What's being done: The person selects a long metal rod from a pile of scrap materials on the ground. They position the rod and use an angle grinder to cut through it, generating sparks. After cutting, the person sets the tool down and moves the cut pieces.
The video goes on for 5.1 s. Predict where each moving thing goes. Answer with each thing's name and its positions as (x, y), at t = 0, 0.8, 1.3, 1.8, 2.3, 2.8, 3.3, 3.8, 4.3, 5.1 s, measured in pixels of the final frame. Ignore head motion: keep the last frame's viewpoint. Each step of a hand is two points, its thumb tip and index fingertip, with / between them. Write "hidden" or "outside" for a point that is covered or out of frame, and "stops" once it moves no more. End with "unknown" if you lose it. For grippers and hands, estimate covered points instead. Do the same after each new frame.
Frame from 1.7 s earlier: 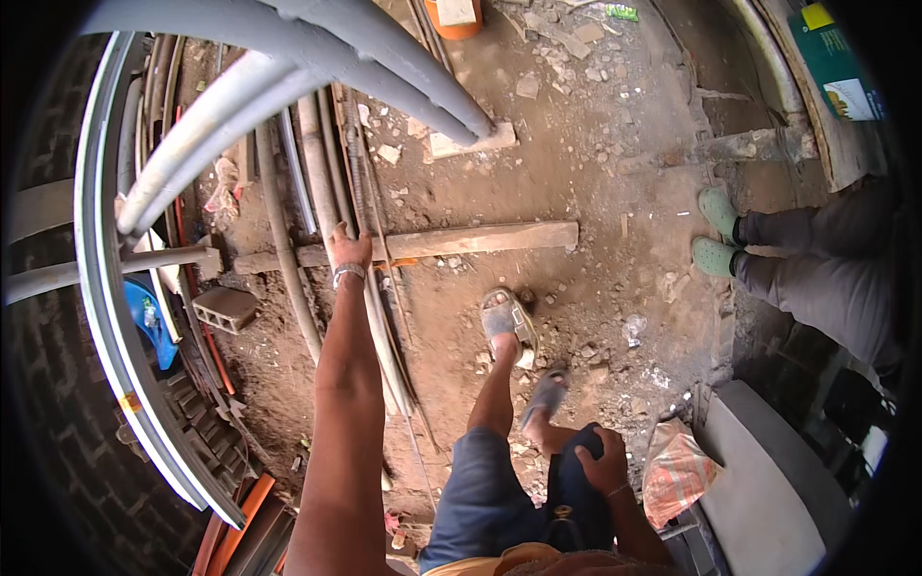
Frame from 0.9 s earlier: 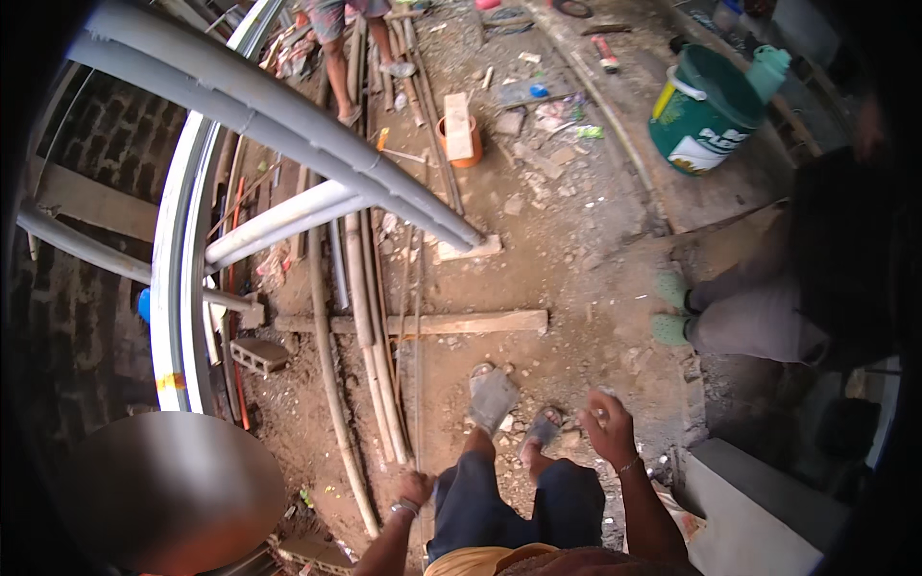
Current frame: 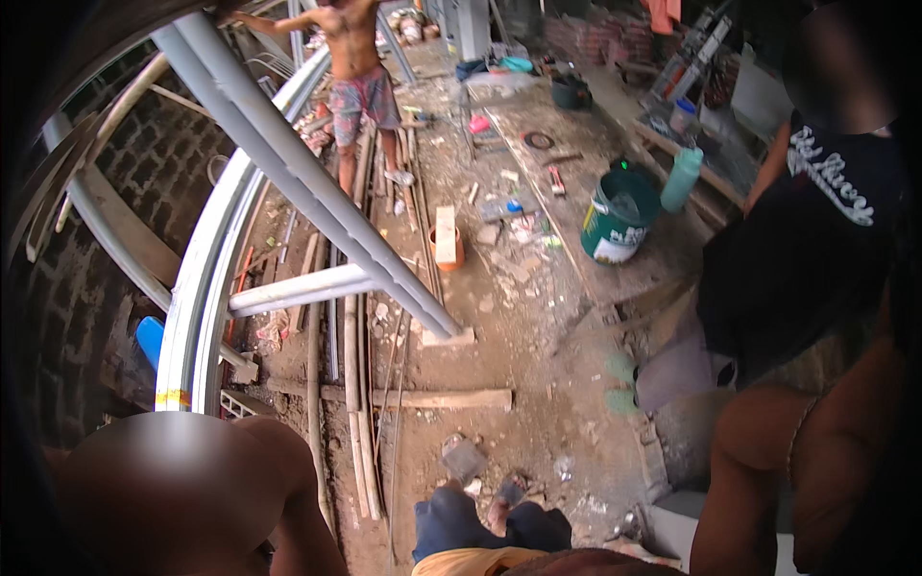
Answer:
right hand: (818, 429)/(842, 292) (538, 236)/(554, 189) (456, 172)/(467, 151) (450, 146)/(456, 135) (491, 308)/(494, 309) (489, 267)/(491, 270) (467, 193)/(468, 195) (430, 155)/(431, 158) (424, 150)/(425, 154) (425, 122)/(425, 125)

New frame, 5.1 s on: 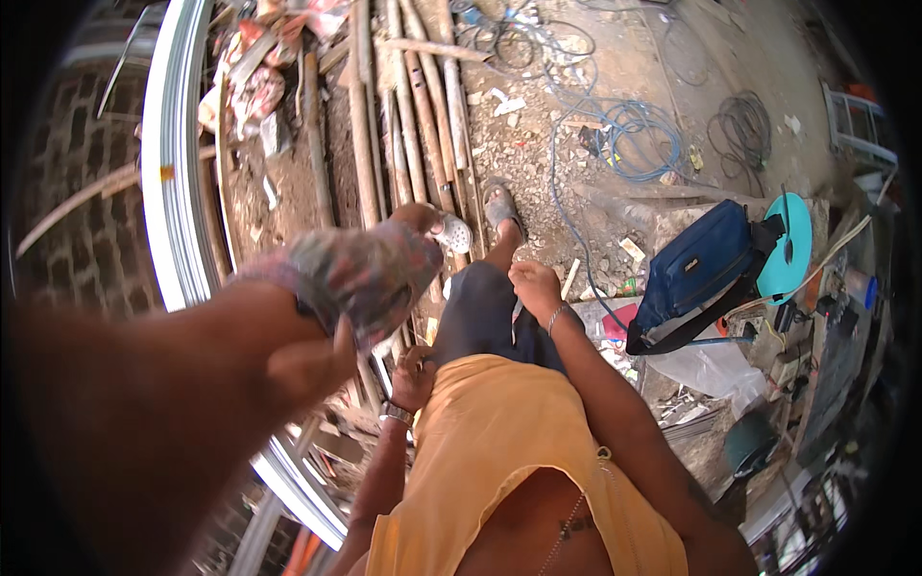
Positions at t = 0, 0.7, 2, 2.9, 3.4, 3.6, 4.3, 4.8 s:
long ribbed steel rod: (471, 412) (471, 412) (471, 412) (471, 412) (471, 412) (471, 369) (463, 391) (457, 384)
left hand: (426, 365)/(427, 352) (427, 325)/(436, 332) (562, 101)/(568, 95) (458, 234)/(457, 232) (436, 303)/(439, 304) (434, 326)/(437, 326) (442, 309)/(443, 309) (466, 283)/(464, 283)
right hand: (509, 272)/(510, 271) (487, 169)/(487, 162) (506, 40)/(512, 38) (419, 251)/(419, 243) (472, 349)/(468, 344) (484, 368)/(477, 366) (472, 393)/(468, 388) (455, 288)/(450, 284)

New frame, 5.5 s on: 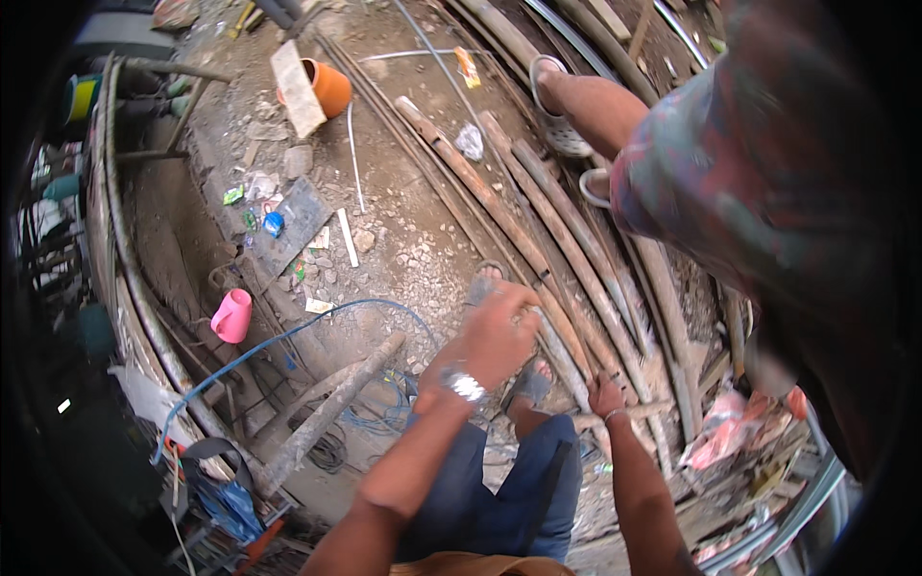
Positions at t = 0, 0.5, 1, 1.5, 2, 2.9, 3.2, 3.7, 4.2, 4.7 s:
long ribbed steel rod: (468, 108) (492, 187) (536, 267) (595, 335) (586, 306) (572, 264) (572, 264) (572, 264) (572, 280) (577, 274)
shorter rusty steel rod: hidden hidden hidden (573, 355) (573, 355) (554, 329) (555, 337) (579, 371) (605, 370) (602, 352)
left hand: (532, 316)/(532, 303) (473, 357)/(476, 350) (506, 241)/(526, 224) (575, 301)/(577, 293) (579, 303)/(586, 296) (505, 257)/(514, 247) (512, 267)/(508, 255) (512, 280)/(520, 268) (536, 216)/(556, 218) (538, 202)/(554, 203)
right hand: (588, 381)/(596, 381) (563, 378)/(570, 375) (572, 383)/(579, 386) (625, 454)/(630, 455) (556, 400)/(563, 396) (575, 365)/(578, 356) (571, 374)/(581, 369) (577, 377)/(585, 381) (604, 384)/(613, 384) (602, 365)/(608, 367)

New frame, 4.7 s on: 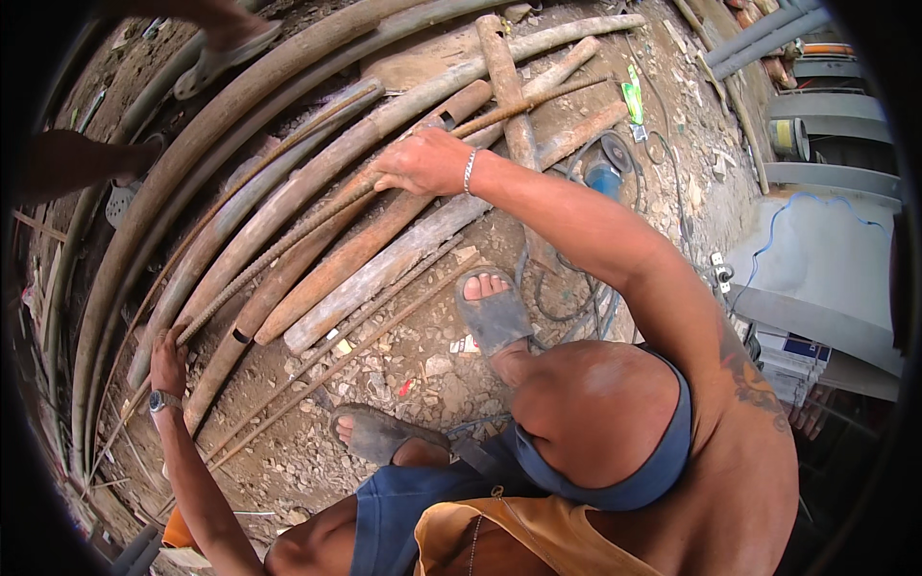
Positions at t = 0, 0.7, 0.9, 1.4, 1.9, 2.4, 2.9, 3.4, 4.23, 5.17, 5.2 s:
long ribbed steel rod: (267, 259) (262, 264) (267, 260) (277, 262) (278, 257) (285, 253) (280, 258) (207, 323) (195, 291) (368, 185) (356, 193)
shorter rusty steel rod: (367, 189) (359, 191) (360, 190) (379, 187) (379, 184) (384, 181) (377, 188) (311, 225) (315, 207) (495, 97) (474, 107)
left hand: (180, 350)/(178, 326) (182, 351)/(175, 335) (200, 335)/(191, 317) (209, 325)/(203, 309) (208, 327)/(203, 311) (216, 318)/(210, 304) (215, 322)/(209, 308) (229, 305)/(221, 298) (178, 332)/(165, 314) (297, 235)/(275, 236) (296, 235)/(274, 237)
right hand: (379, 188)/(391, 170) (369, 194)/(381, 178) (372, 194)/(386, 177) (436, 115)/(437, 95) (608, 76)/(615, 83) (612, 71)/(614, 81) (611, 74)/(614, 83) (295, 238)/(291, 210) (487, 139)/(474, 117) (519, 88)/(515, 63) (480, 108)/(472, 79)

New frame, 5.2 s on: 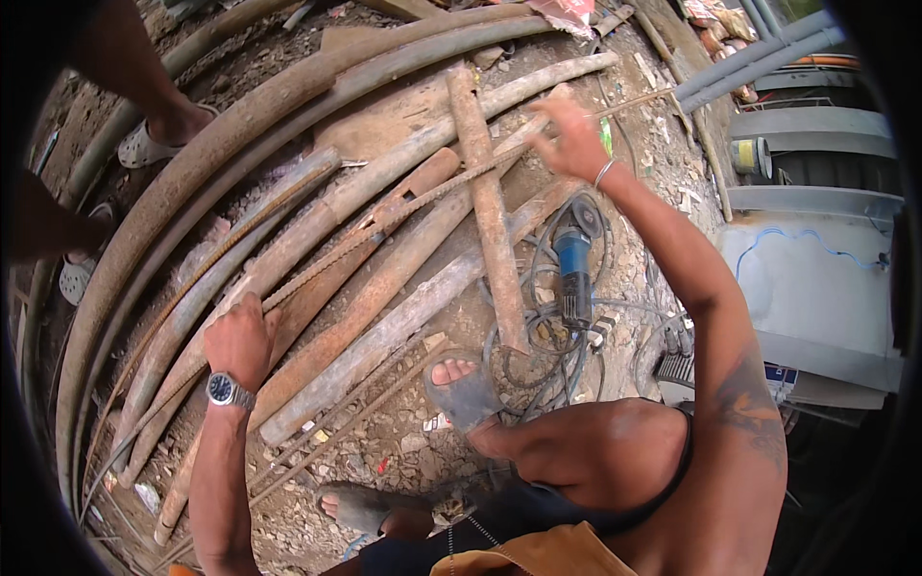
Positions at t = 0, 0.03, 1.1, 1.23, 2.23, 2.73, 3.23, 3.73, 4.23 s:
long ribbed steel rod: (339, 251) (326, 258) (348, 356) (332, 370) (334, 350) (318, 375) (372, 322) (369, 277) (369, 248)
shorter rusty steel rod: (483, 166) (459, 176) (530, 257) (520, 268) (558, 202) (575, 199) (626, 233) (663, 301) (664, 342)
left hand: (269, 316)/(245, 317) (268, 315)/(244, 318) (333, 392)/(308, 372) (312, 404)/(292, 367) (313, 387)/(306, 365) (338, 369)/(373, 339) (319, 371)/(356, 335) (294, 336)/(323, 307) (276, 329)/(302, 301)
right hand: (509, 154)/(506, 124) (468, 180)/(460, 145) (437, 312)/(454, 281) (515, 264)/(525, 241) (596, 187)/(592, 179) (600, 187)/(596, 179) (628, 204)/(625, 184) (676, 227)/(678, 229) (685, 282)/(685, 274)

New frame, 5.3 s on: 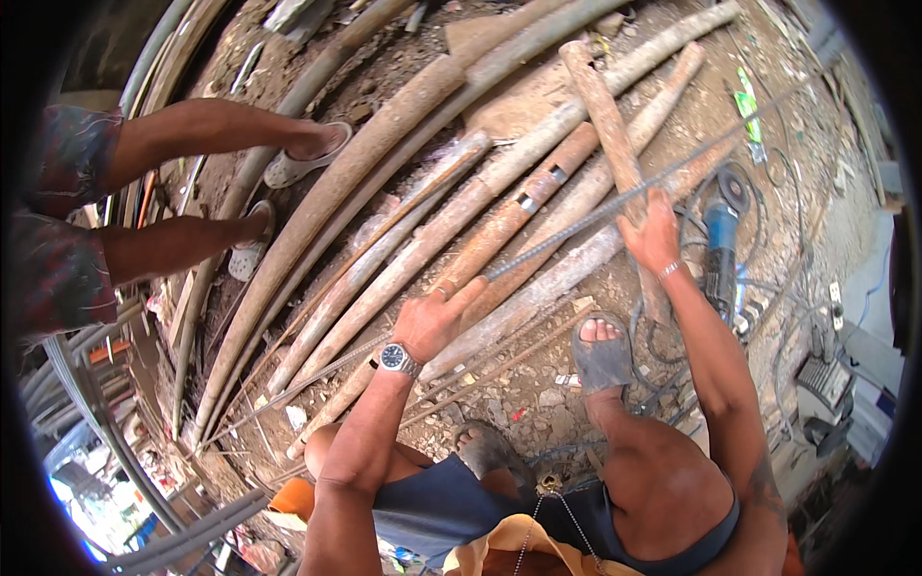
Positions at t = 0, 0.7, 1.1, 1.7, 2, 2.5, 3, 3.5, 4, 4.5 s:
long ribbed steel rod: (526, 255) (557, 235) (615, 214) (556, 190) (539, 201) (521, 183) (516, 176) (541, 165) stops
short rusty pipe: (627, 173) (549, 156) (556, 161) stops
left hand: (455, 305)/(482, 279) (453, 306)/(474, 284) (453, 316)/(475, 291) (324, 353)/(331, 334) (306, 366)/(310, 348) (303, 361)/(310, 344) (481, 215)/(517, 175) (519, 192)/(552, 157) (513, 204)/(547, 154) (516, 200)/(550, 159)
right hand: (621, 216)/(645, 182) (563, 211)/(591, 163) (718, 148)/(706, 141) (600, 166)/(580, 174) (558, 193)/(537, 197) (525, 169)/(510, 178) (699, 84)/(700, 81) (684, 308)/(689, 294) (708, 239)/(717, 240) (717, 244)/(713, 248)

